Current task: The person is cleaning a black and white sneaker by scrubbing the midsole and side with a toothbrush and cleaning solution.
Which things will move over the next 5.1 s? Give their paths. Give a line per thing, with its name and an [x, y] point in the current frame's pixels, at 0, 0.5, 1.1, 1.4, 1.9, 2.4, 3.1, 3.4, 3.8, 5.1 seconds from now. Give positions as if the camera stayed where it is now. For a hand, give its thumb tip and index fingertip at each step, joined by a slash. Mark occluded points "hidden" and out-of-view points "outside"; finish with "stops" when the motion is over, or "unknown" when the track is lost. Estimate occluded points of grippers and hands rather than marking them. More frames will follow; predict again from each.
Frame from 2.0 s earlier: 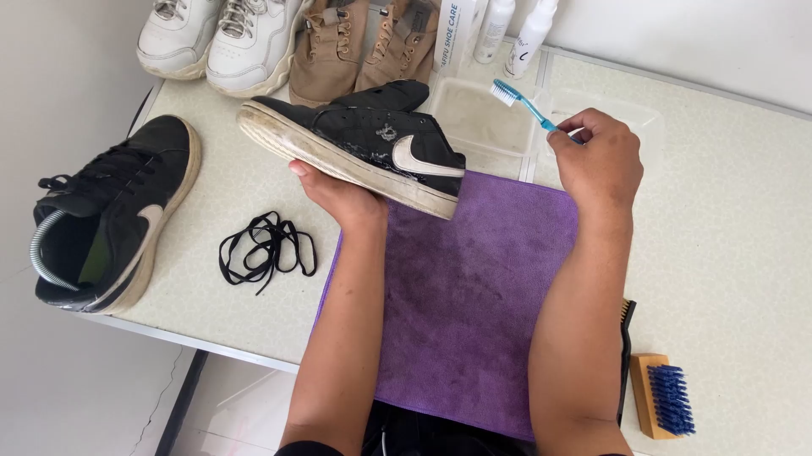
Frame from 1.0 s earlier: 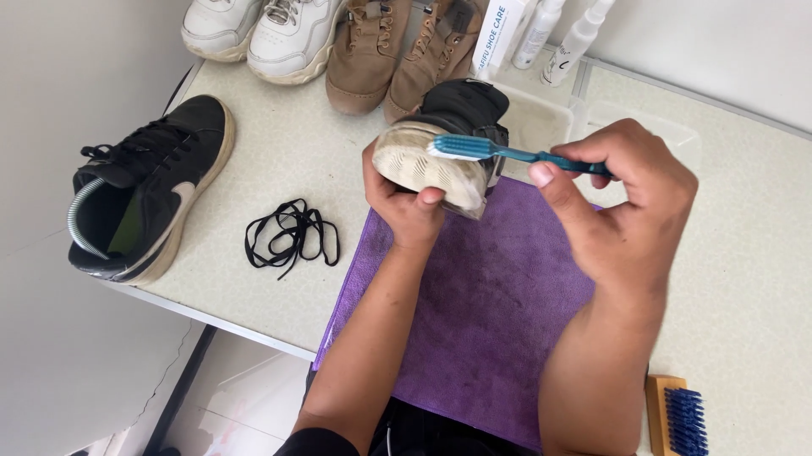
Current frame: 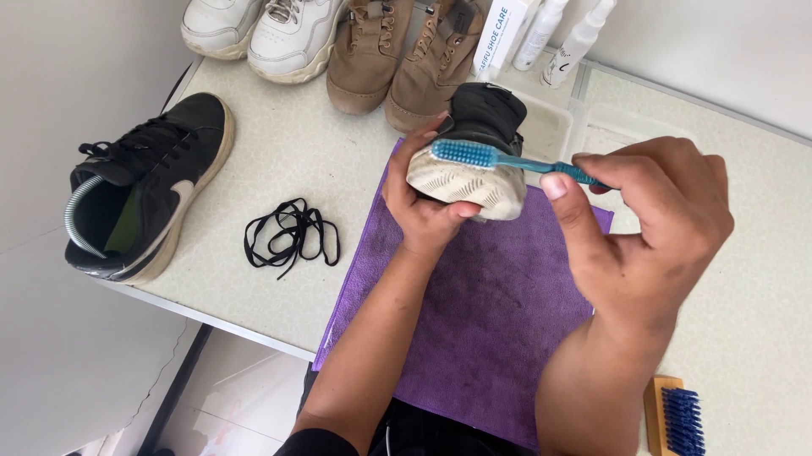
unlaced black and white sneaker: [472, 155] [479, 157] [509, 172] [494, 164] [499, 167] [475, 157] [434, 146] [452, 162] [494, 218] [477, 221]
teal toothbrush: [523, 165] [583, 191] [576, 204] [610, 192] [568, 203] [599, 203] [520, 169] [517, 176] [571, 146] [487, 108]
left hand: [476, 214]/[429, 134] [482, 221]/[435, 140] [515, 243]/[467, 159] [499, 233]/[449, 149] [503, 238]/[455, 154] [481, 223]/[435, 144] [422, 189]/[389, 141] [398, 166]/[402, 119] [453, 138]/[484, 146] [424, 140]/[490, 157]
right hand: [547, 168]/[579, 170] [615, 192]/[648, 186] [610, 203]/[642, 201] [640, 190]/[673, 196] [598, 197]/[633, 206] [631, 201]/[666, 205] [531, 165]/[550, 166] [531, 169]/[554, 168] [586, 146]/[611, 147] [491, 62]/[529, 105]

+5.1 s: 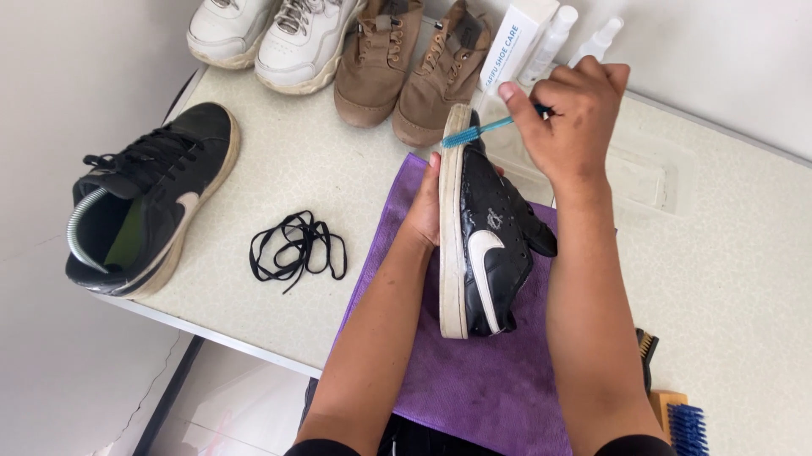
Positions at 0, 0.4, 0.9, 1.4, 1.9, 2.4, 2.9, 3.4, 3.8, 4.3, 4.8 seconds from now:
teal toothbrush: [499, 124] [498, 133] [492, 112] [482, 152] [487, 129] [481, 171] [482, 163] [496, 122] [497, 115] [490, 142] [483, 139]
left hand: [433, 153]/[498, 171] [432, 153]/[496, 171] [435, 157]/[492, 172] [431, 157]/[487, 168] [429, 157]/[481, 166] [432, 158]/[479, 164] [431, 162]/[481, 161] [426, 164]/[479, 164] [424, 166]/[478, 165] [423, 169]/[481, 168] [426, 158]/[486, 158]
right hand: [504, 80]/[540, 122] [492, 90]/[532, 117] [513, 69]/[543, 110] [482, 104]/[519, 131] [500, 79]/[533, 115] [468, 125]/[521, 145] [478, 117]/[525, 140] [507, 77]/[540, 120] [515, 78]/[548, 121] [495, 95]/[529, 127] [488, 98]/[526, 128]

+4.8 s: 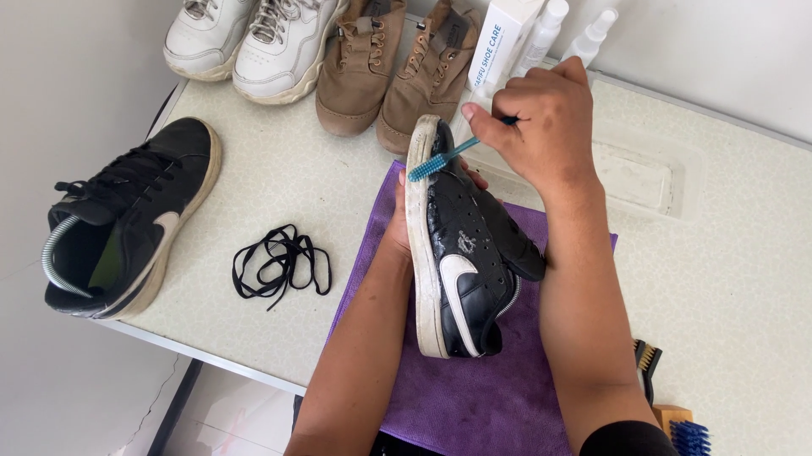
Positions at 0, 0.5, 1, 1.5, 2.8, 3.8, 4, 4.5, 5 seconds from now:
unlaced black and white sneaker: [458, 248] [458, 244] [464, 237] [467, 235] [468, 233] [465, 240] [463, 239] [462, 236] [469, 231]
teal toothbrush: [464, 147] [467, 128] [455, 174] [465, 162] [484, 145] [472, 137] [469, 123] [466, 129] [473, 212]
left hand: [404, 169]/[469, 166] [396, 171]/[474, 178] [393, 175]/[467, 181] [362, 201]/[420, 205] [361, 201]/[419, 207] [361, 202]/[417, 206] [362, 201]/[418, 206] [406, 160]/[473, 168] [410, 156]/[478, 168]
right hand: [468, 103]/[509, 134] [486, 77]/[514, 120] [450, 128]/[494, 152] [461, 127]/[511, 127] [475, 148]/[518, 139] [466, 135]/[508, 131] [465, 122]/[511, 117] [457, 138]/[509, 125] [467, 218]/[495, 193]

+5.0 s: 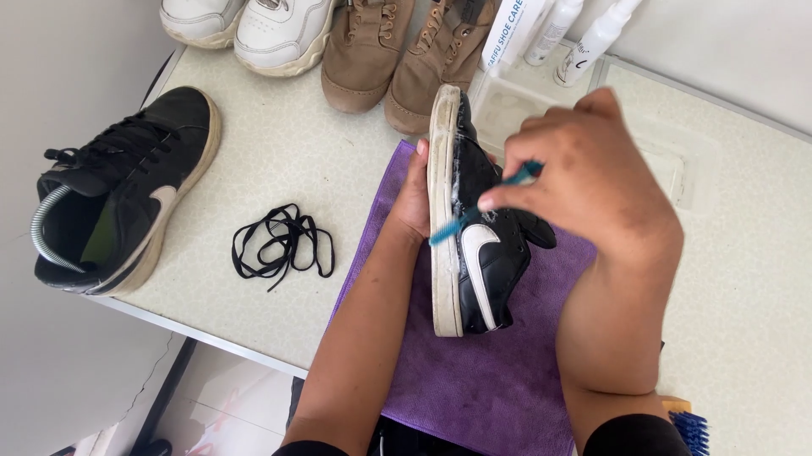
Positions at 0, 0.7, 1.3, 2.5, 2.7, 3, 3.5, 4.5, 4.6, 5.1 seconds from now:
teal toothbrush: [487, 203] [485, 171] [478, 210] [483, 167] [480, 160] [481, 159] [498, 134] [493, 136] [491, 143] [509, 98]
left hand: [420, 142]/[489, 156] [423, 138]/[474, 150] [422, 137]/[471, 145] [419, 146]/[473, 151] [421, 146]/[473, 153] [422, 145]/[472, 150] [420, 147]/[488, 158] stops
right hand: [481, 208]/[510, 184] [486, 176]/[522, 152] [482, 204]/[503, 191] [489, 162]/[513, 151] [486, 154]/[512, 146] [488, 153]/[514, 143] [498, 134]/[525, 122] [496, 134]/[526, 122] [497, 140]/[525, 125] [506, 104]/[535, 100]

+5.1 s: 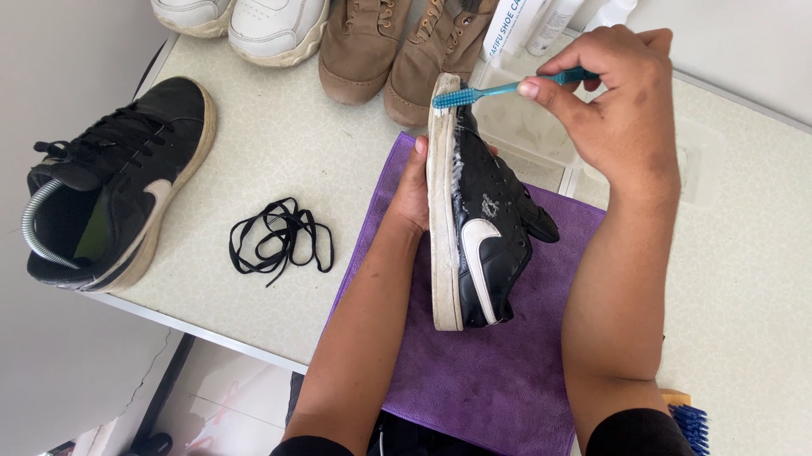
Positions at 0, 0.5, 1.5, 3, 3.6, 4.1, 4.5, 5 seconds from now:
unlaced black and white sneaker: [478, 215] [476, 216] [472, 213] [468, 218] [466, 216] [470, 217] [477, 218] [482, 175]
teal toothbrush: [513, 87] [490, 117] [487, 163] [495, 118] [513, 90] [504, 91] [534, 75] [614, 113]
left hand: [416, 142]/[488, 152] [416, 141]/[477, 142] [413, 139]/[478, 138] [419, 94]/[485, 93] [416, 132]/[473, 128] [415, 133]/[476, 128] [405, 155]/[470, 132] [508, 261]/[444, 163]
right hand: [510, 93]/[539, 89] [498, 124]/[524, 115] [493, 164]/[513, 149] [513, 126]/[535, 100] [526, 105]/[548, 90] [516, 110]/[529, 98] [543, 86]/[566, 77] [630, 107]/[668, 103]

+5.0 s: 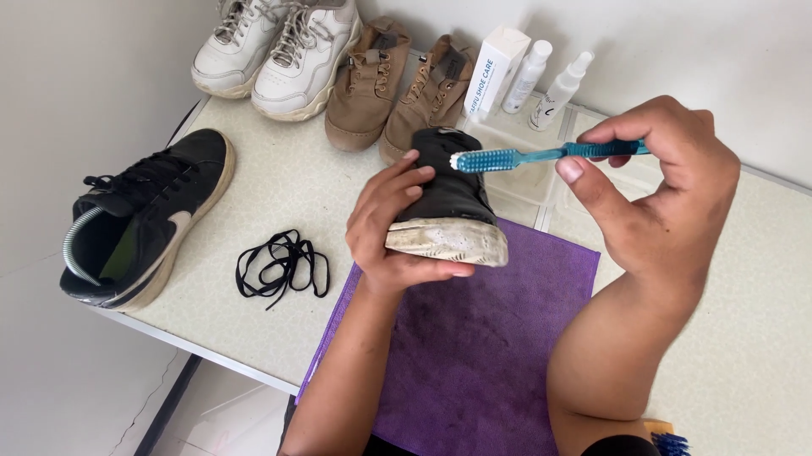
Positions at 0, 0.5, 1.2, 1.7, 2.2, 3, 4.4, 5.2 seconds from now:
unlaced black and white sneaker: [448, 203] [429, 181] [407, 182] [411, 185] [409, 184] [415, 180] [419, 230] [416, 233]
teal toothbrush: [548, 155] [530, 182] [510, 184] [492, 190] [489, 187] [516, 185] [504, 246] [497, 263]
left hand: [471, 274]/[417, 193] [461, 237]/[432, 174] [465, 220]/[459, 177] [467, 228]/[461, 184] [466, 223]/[461, 187] [476, 217]/[467, 178] [482, 289]/[476, 249] [479, 294]/[470, 252]
right hand: [558, 150]/[588, 147] [541, 181]/[561, 174] [526, 174]/[552, 173] [512, 183]/[543, 182] [509, 182]/[536, 178] [533, 177]/[559, 178] [526, 247]/[545, 247] [526, 256]/[547, 255]

